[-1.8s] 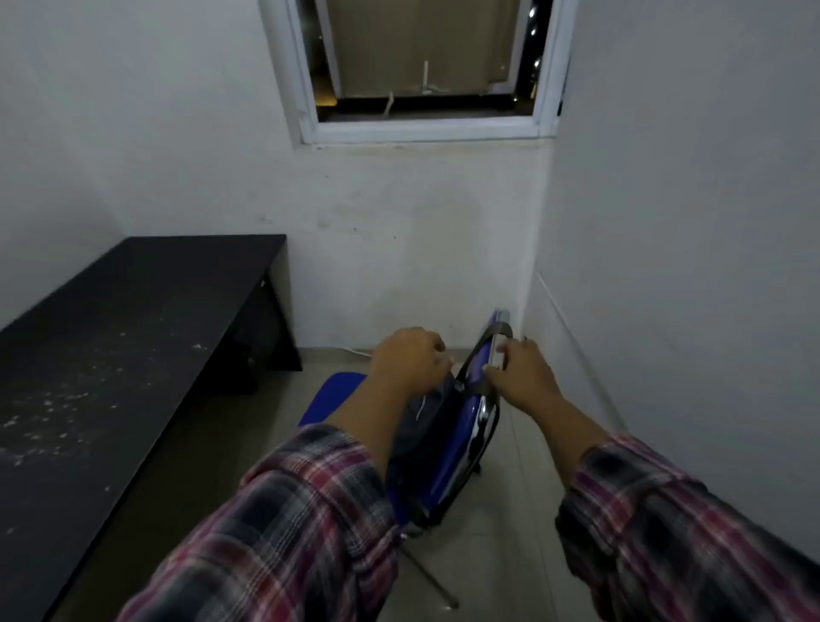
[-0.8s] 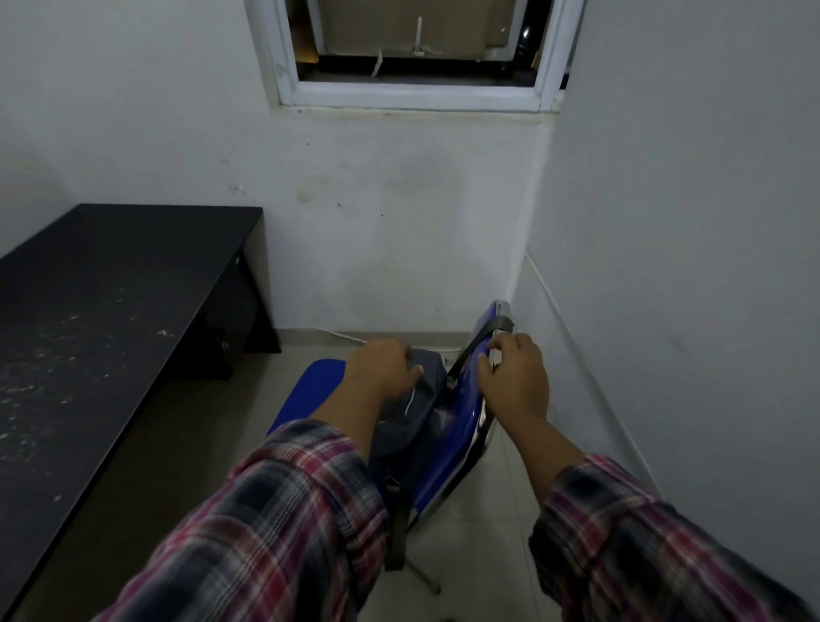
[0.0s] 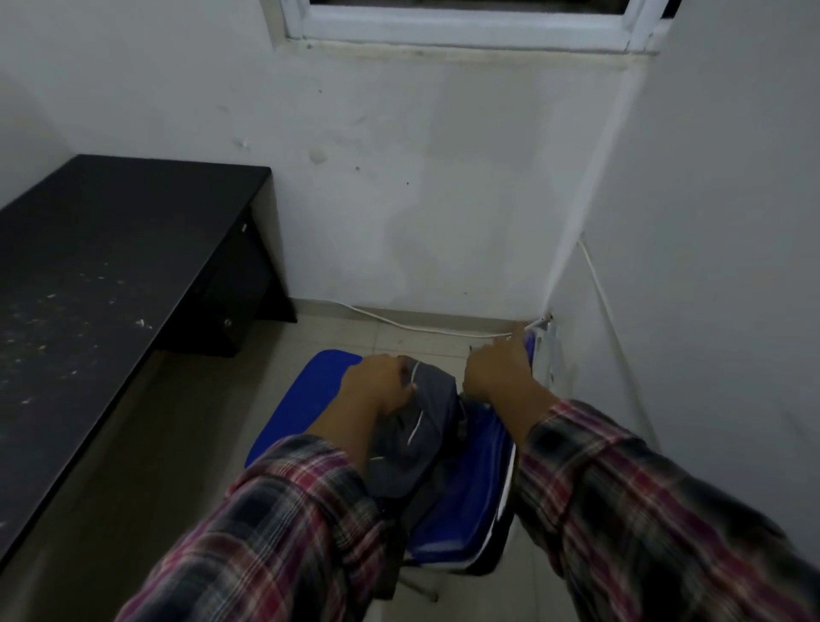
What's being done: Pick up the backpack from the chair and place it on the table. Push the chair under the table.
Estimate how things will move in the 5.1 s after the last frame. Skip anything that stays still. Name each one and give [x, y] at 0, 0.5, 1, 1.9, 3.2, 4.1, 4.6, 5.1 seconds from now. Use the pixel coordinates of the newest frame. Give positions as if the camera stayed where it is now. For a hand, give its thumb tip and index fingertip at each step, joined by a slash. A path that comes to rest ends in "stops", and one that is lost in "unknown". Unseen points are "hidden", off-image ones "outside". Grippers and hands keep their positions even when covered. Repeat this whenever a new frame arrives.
dark gray backpack: [413, 430] [370, 425] [328, 394] [35, 187] [49, 242] [120, 195] [120, 187] [153, 168]
left hand: [413, 383]/[405, 368] [354, 394]/[350, 386] [296, 369]/[295, 356] [100, 250]/outside [64, 315]/outside [70, 237]/[81, 189] [95, 256]/[91, 201] [123, 200]/[131, 176]
right hand: [475, 373]/[493, 384] [384, 440]/[410, 404] [363, 340]/[354, 330] outside [88, 299]/[92, 245] [164, 249]/[158, 221] [121, 248]/[116, 206] [175, 223]/[172, 198]

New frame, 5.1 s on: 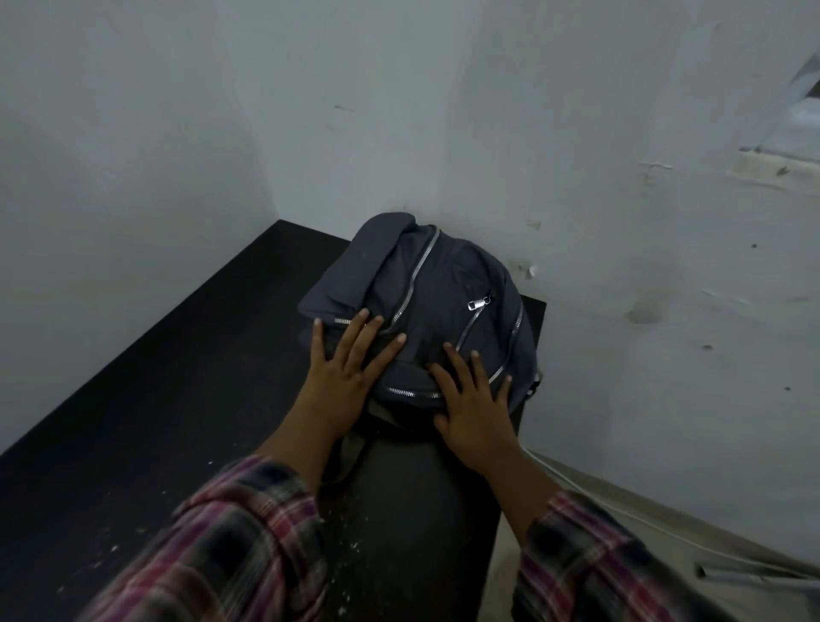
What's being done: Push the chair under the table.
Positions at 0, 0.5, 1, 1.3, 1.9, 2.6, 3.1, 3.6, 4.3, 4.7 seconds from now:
dark gray backpack: [420, 314] [421, 298] [417, 306] stops
left hand: [376, 375]/[396, 334] [369, 363]/[392, 313] [295, 468]/[327, 429] [274, 400]/[287, 365] [315, 423]/[324, 387] [676, 601]/[623, 493] unknown
right hand: [433, 412]/[431, 361] [429, 393]/[431, 339] [358, 468]/[364, 423] [329, 451]/[350, 404] [330, 460]/[363, 405] [743, 605]/[737, 481] unknown

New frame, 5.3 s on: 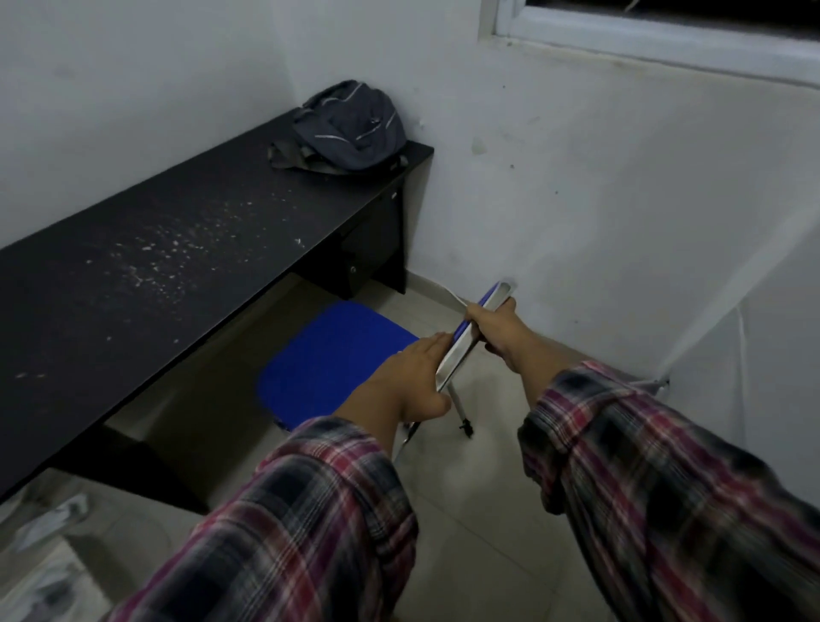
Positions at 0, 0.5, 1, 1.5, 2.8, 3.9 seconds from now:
blue folding chair: [372, 375] [350, 352] [377, 346] [342, 324] [288, 275] [296, 254]
left hand: [449, 398]/[451, 326] [442, 365]/[432, 286] [420, 344]/[396, 287] [342, 342]/[332, 278] [267, 269]/[256, 235] [248, 259]/[246, 222]
right hand: [464, 310]/[495, 302] [456, 280]/[472, 248] [433, 280]/[429, 284] [378, 272]/[375, 283] [287, 207]/[289, 211] [308, 217]/[280, 201]

